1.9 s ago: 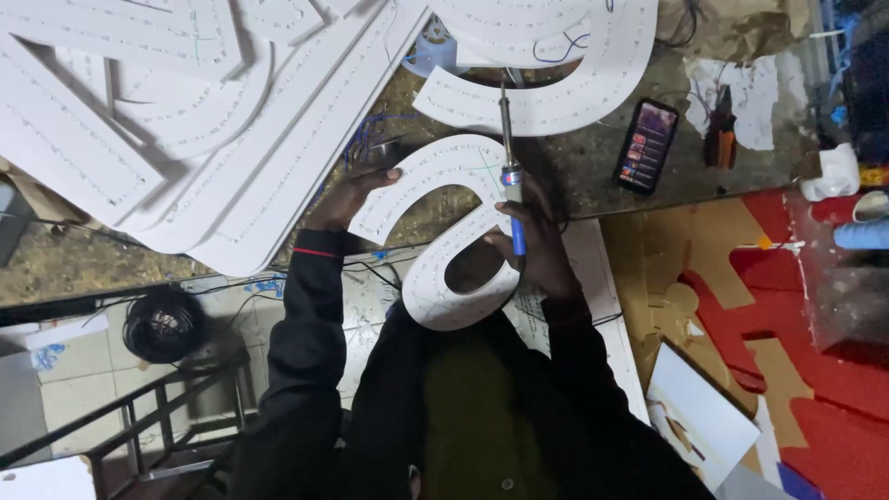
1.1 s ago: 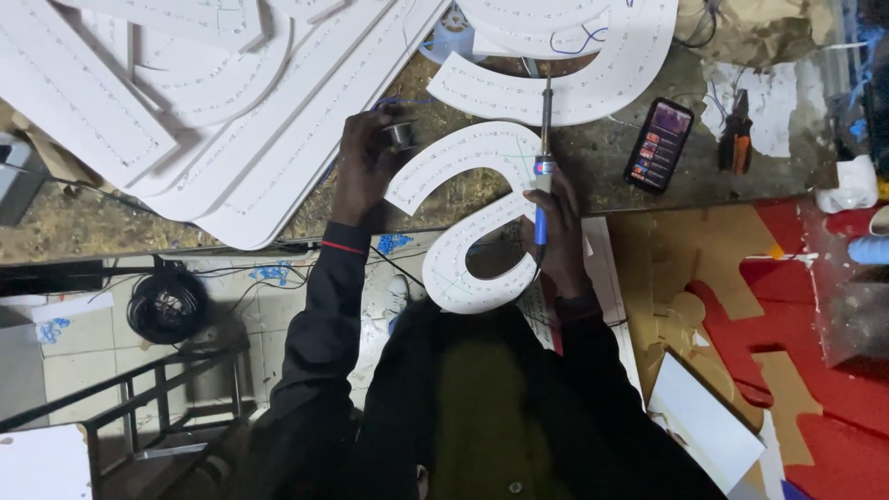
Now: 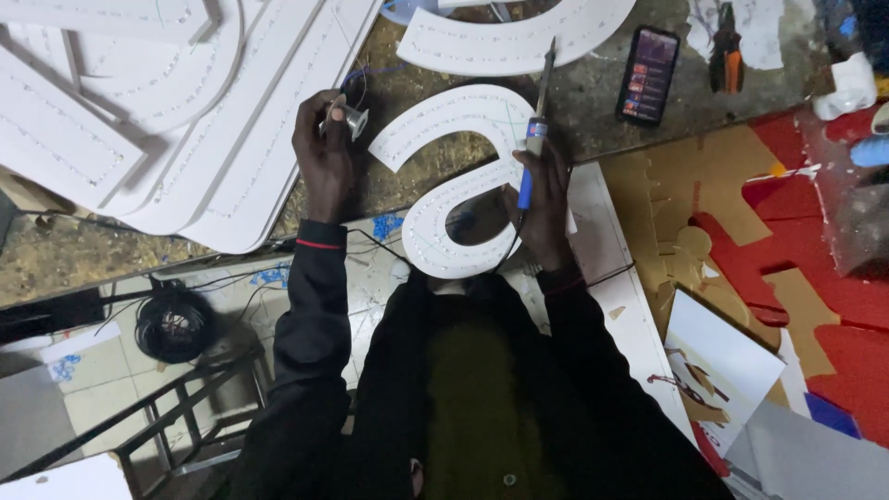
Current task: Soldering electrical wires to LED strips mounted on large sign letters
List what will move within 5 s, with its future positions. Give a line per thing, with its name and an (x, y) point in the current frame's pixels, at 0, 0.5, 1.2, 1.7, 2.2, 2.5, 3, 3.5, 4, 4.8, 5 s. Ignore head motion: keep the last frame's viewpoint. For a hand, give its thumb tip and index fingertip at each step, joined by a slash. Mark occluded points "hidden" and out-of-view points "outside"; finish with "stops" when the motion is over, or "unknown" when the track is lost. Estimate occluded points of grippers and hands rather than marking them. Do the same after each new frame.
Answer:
blue-handled soldering iron: (536, 129) (486, 109) (463, 114) (417, 177) (408, 189) (421, 148) (401, 132) (357, 129) (400, 110) (437, 125) (419, 124)
white sign letter a: (469, 183) (433, 166) (416, 163) (425, 155) (432, 140) (445, 104) stops
orange solder wire spool: (351, 121) (355, 117) (341, 121) (316, 126) (331, 144) (317, 148) (336, 160) (315, 168) (281, 134) (269, 117) (257, 109)
left hand: (335, 102)/(334, 89) (339, 108)/(340, 92) (326, 114)/(326, 99) (301, 113)/(304, 98) (317, 118)/(323, 111) (308, 127)/(311, 121) (354, 174)/(345, 157) (334, 182)/(320, 169) (282, 135)/(282, 130) (292, 133)/(294, 116) (366, 162)/(384, 146)
right hand: (504, 182)/(514, 155) (466, 166)/(467, 137) (448, 161)/(441, 136) (403, 235)/(408, 210) (399, 238)/(400, 216) (408, 198)/(410, 176) (389, 177)/(387, 166) (359, 173)/(350, 171) (398, 144)/(396, 147) (419, 158)/(423, 155) (404, 155)/(407, 145)

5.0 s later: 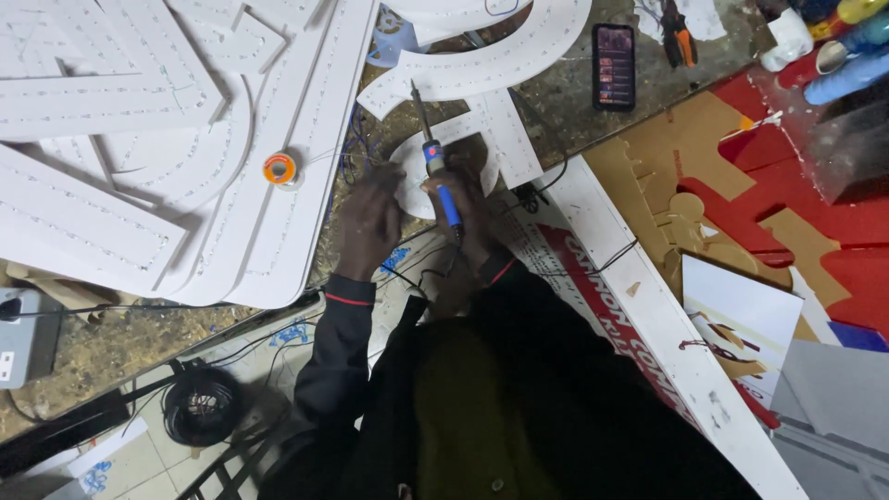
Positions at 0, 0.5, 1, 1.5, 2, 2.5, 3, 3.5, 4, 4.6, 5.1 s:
blue-handled soldering iron: (432, 151) (432, 153) (424, 166) (430, 168) (448, 164) (437, 167) (430, 169) (426, 171) (426, 171) (428, 167) (454, 147)
left hand: (392, 194)/(406, 177) (394, 197)/(403, 188) (403, 205)/(405, 195) (404, 202)/(411, 190) (393, 194)/(395, 188) (389, 191)/(384, 197) (369, 202)/(361, 209) (373, 206)/(367, 208) (370, 206)/(364, 203) (356, 205)/(359, 199) (371, 194)/(373, 198)
right hand: (422, 181)/(424, 172) (425, 187)/(427, 185) (423, 200)/(420, 197) (430, 217)/(426, 199) (433, 225)/(439, 196) (423, 220)/(428, 198) (416, 220)/(421, 198) (418, 219)/(422, 201) (415, 222)/(422, 202) (418, 212)/(421, 195) (442, 191)/(446, 178)

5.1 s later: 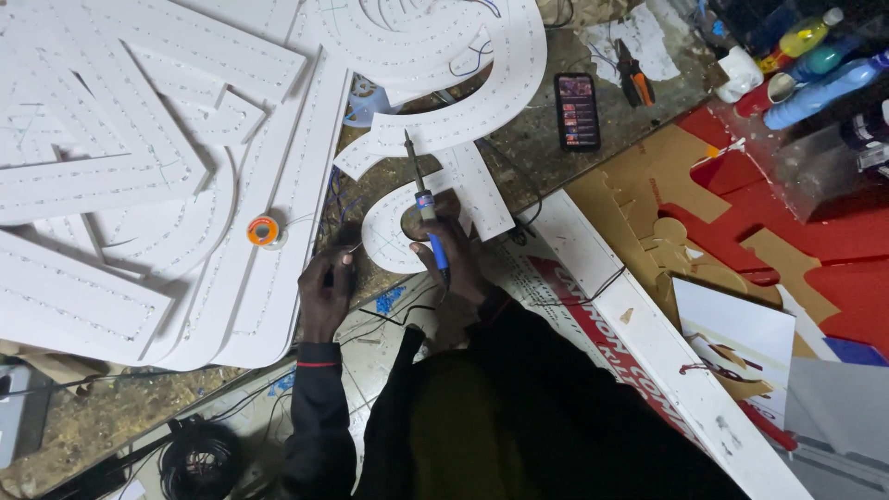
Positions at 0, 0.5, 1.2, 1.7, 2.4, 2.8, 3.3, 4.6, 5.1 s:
blue-handled soldering iron: (425, 201) (445, 171) (477, 130) (443, 139) (377, 131) (350, 132) (353, 153) (366, 188) (367, 207)
large white sign letter g: (496, 100) (496, 100) (496, 100) (496, 100) (499, 98) (489, 46) (488, 104) (502, 104) (514, 88)
left hand: (347, 253)/(350, 256) (373, 233)/(369, 237) (362, 218)/(358, 219) (426, 203)/(421, 196) (412, 140)/(422, 152) (392, 140)/(395, 149) (391, 162)/(402, 175) (408, 196)/(410, 198) (404, 210)/(406, 215)
right hand: (416, 243)/(419, 231) (440, 213)/(440, 202) (496, 167)/(480, 158) (457, 182)/(450, 157) (501, 119)/(503, 100) (494, 20)/(487, 17) (516, 78)/(489, 69) (511, 80)/(504, 72) (526, 134)/(536, 120)

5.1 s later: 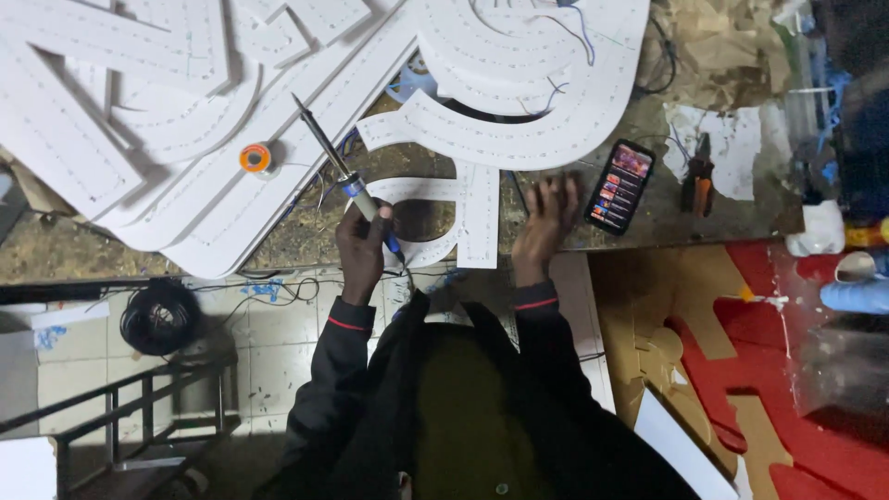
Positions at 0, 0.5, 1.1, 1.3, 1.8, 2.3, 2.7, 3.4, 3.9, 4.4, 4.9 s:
blue-handled soldering iron: (353, 186) (382, 202) (310, 184) (294, 192) (319, 186) (326, 177) (325, 175) (302, 182) (308, 186) (254, 184) (257, 171)
stack of white sign letters and panels: (174, 90) (174, 90) (174, 90) (174, 131) (189, 113) (180, 100) (185, 97) (169, 115) (166, 126) (140, 119) (129, 117)
left hand: (387, 206)/(389, 210) (413, 228)/(406, 208) (180, 237)/(171, 236) (179, 266)/(159, 262) (204, 264)/(207, 253) (201, 255)/(208, 258) (206, 242)/(206, 248) (192, 260)/(193, 270) (183, 267)/(181, 284) (138, 261)/(139, 272) (139, 259)/(136, 277)
right hand: (554, 187)/(573, 178) (397, 246)/(394, 250) (293, 217)/(292, 217) (274, 217)/(286, 205) (297, 214)/(306, 199) (295, 192)/(309, 178) (292, 189)/(311, 175) (268, 205)/(288, 183) (280, 215)/(294, 192) (231, 219)/(243, 193) (234, 203)/(242, 178)

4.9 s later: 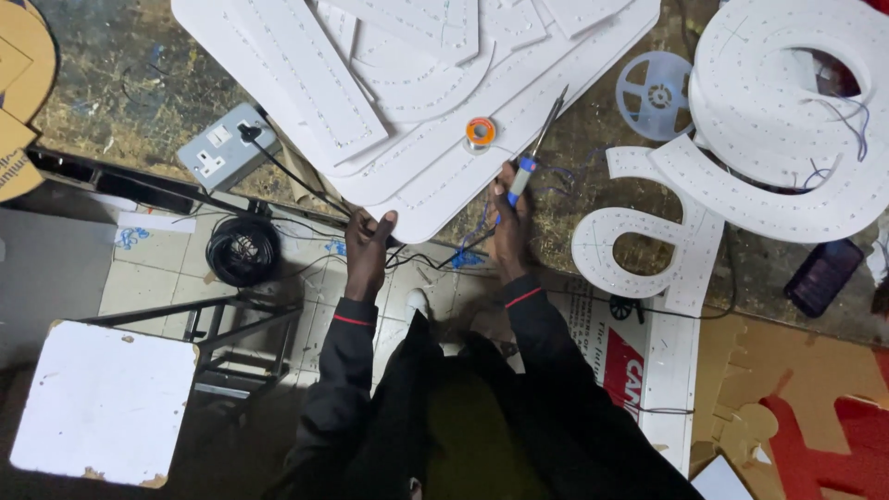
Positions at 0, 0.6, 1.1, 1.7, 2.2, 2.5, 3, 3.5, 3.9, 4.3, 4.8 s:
blue-handled soldering iron: (528, 164) (537, 157) (639, 226) (629, 262) (619, 265) (662, 261) (650, 285) (636, 249) (630, 250) (654, 249) (649, 280)
stack of white sign letters and panels: (410, 76) (401, 89) (407, 99) stops
left hand: (386, 212)/(373, 227) (386, 238)/(386, 253) (514, 267)/(506, 271) (569, 226)/(574, 209) (547, 243)/(552, 232) (547, 238)/(550, 233) (541, 224)/(544, 229) (596, 228)/(599, 225) (602, 228)/(605, 225) (582, 214)/(584, 214) (555, 179)/(561, 178)
right hand: (496, 187)/(503, 166) (514, 186)/(512, 164) (612, 253)/(607, 238) (605, 277)/(626, 273) (595, 287)/(618, 278) (619, 287)/(649, 271) (630, 301)/(640, 288) (590, 281)/(630, 270) (583, 288)/(633, 266) (612, 286)/(652, 265) (611, 315)/(642, 283)

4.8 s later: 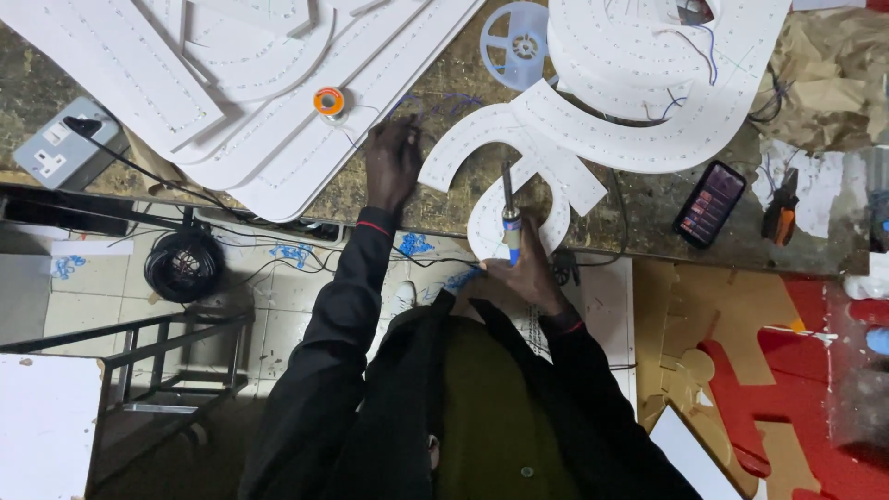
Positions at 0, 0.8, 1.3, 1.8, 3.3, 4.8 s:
blue-handled soldering iron: (511, 222) (518, 182) (457, 167) (457, 170) (501, 186) (504, 189)
white sign letter a: (517, 178) (509, 184) (506, 182) (505, 184) (505, 186) (473, 186)
left hand: (414, 134)/(422, 133) (411, 176)/(412, 174) (421, 203)/(424, 192) (396, 188)/(400, 184) (422, 182)/(423, 181) (398, 155)/(397, 154)
right hand: (478, 263)/(506, 227) (483, 216)/(487, 207) (423, 202)/(434, 195) (421, 195)/(431, 197) (474, 212)/(483, 205) (498, 217)/(526, 192)

